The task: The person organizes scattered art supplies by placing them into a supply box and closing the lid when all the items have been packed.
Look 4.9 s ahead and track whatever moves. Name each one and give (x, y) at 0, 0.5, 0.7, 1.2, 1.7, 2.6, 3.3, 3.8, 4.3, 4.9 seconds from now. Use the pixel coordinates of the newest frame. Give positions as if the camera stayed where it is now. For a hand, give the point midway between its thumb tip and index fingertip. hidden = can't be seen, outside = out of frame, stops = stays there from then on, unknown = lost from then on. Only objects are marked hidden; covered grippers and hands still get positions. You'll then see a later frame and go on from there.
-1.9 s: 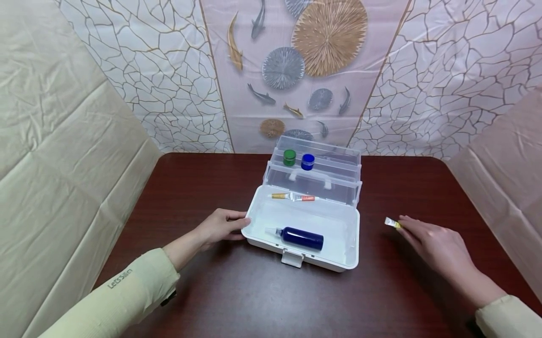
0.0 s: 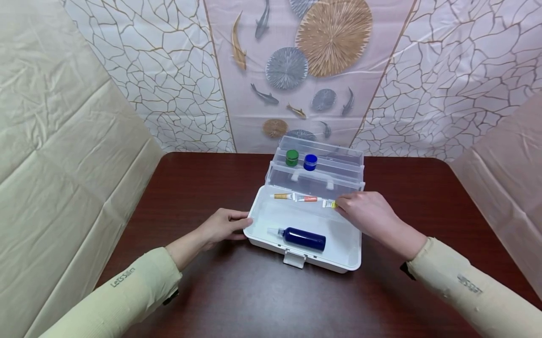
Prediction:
left hand: (259, 218) (259, 218) (259, 218) (259, 218) (258, 215) (258, 179) (269, 166) (272, 167) (275, 168) (276, 169)
right hand: (345, 209) (341, 205) (339, 205) (341, 205) (356, 201) (386, 184) (379, 181) (372, 184) (368, 186) (366, 184)

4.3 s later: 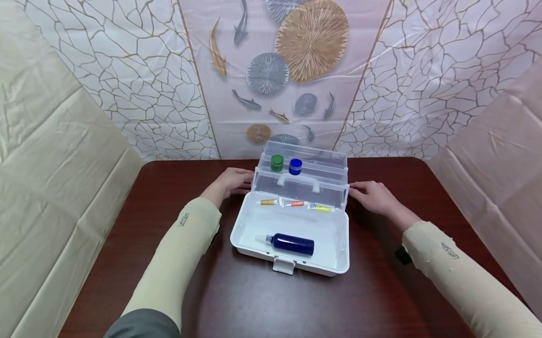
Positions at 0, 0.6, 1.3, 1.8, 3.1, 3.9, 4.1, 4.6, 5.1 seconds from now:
left hand: (260, 173) (261, 174) (263, 175) (263, 173) (257, 169) (256, 170) (255, 167) (258, 155) (257, 151)
right hand: (352, 187) (350, 185) (347, 188) (348, 184) (353, 178) (354, 175) (355, 171) (355, 165) (355, 161)

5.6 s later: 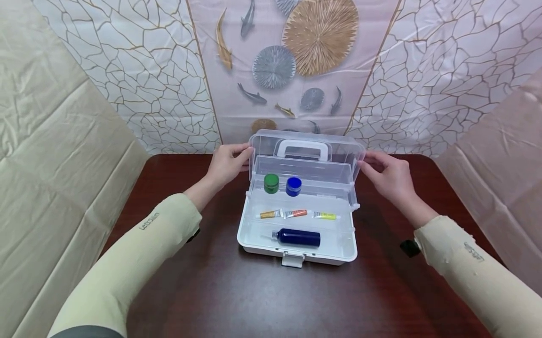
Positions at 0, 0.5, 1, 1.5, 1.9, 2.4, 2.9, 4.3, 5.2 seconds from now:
white supply box with clear lid: (301, 202) (301, 203) (302, 207) (301, 211) (302, 213) (301, 216) stops
left hand: (259, 147) (257, 154) (255, 162) (252, 175) (251, 182) (250, 189) (249, 198) (247, 224) (245, 220)
right hand: (363, 159) (367, 167) (370, 178) (370, 188) (371, 195) (370, 202) (369, 209) (363, 233) (364, 228)

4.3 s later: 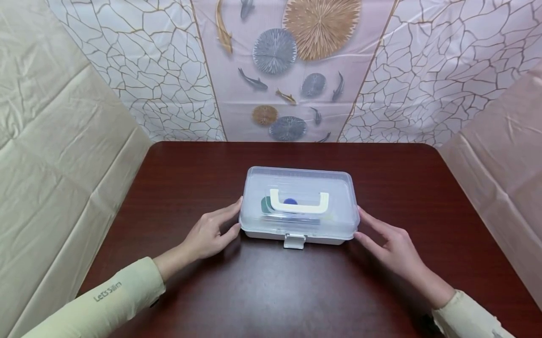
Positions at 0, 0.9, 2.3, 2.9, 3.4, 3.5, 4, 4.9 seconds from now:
right hand: (362, 220) (364, 216) (372, 228) (353, 244) (326, 252) (323, 252) (315, 250) (312, 251)

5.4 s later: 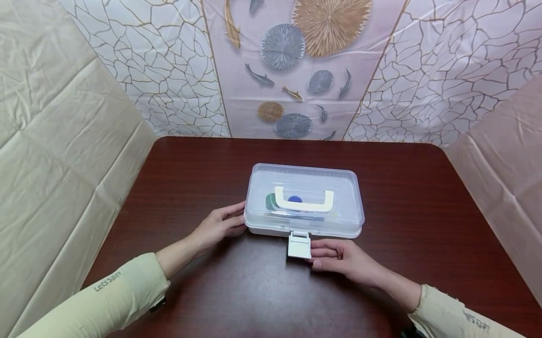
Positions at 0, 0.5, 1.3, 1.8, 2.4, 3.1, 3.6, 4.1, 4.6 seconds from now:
right hand: (316, 252) (314, 248) (314, 240) (312, 239) (310, 238) (311, 233) stops

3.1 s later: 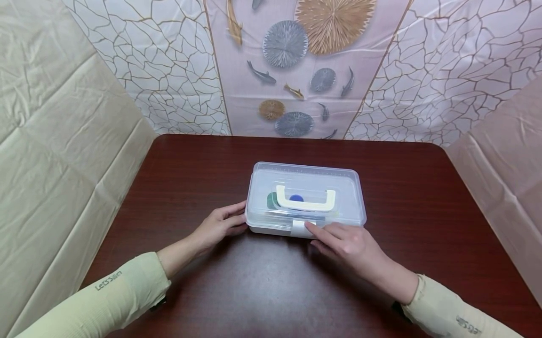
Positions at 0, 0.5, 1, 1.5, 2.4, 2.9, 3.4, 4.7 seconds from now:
right hand: (313, 233) (313, 231) (312, 231) (312, 233) (312, 233) (313, 233) (312, 233) (319, 219)

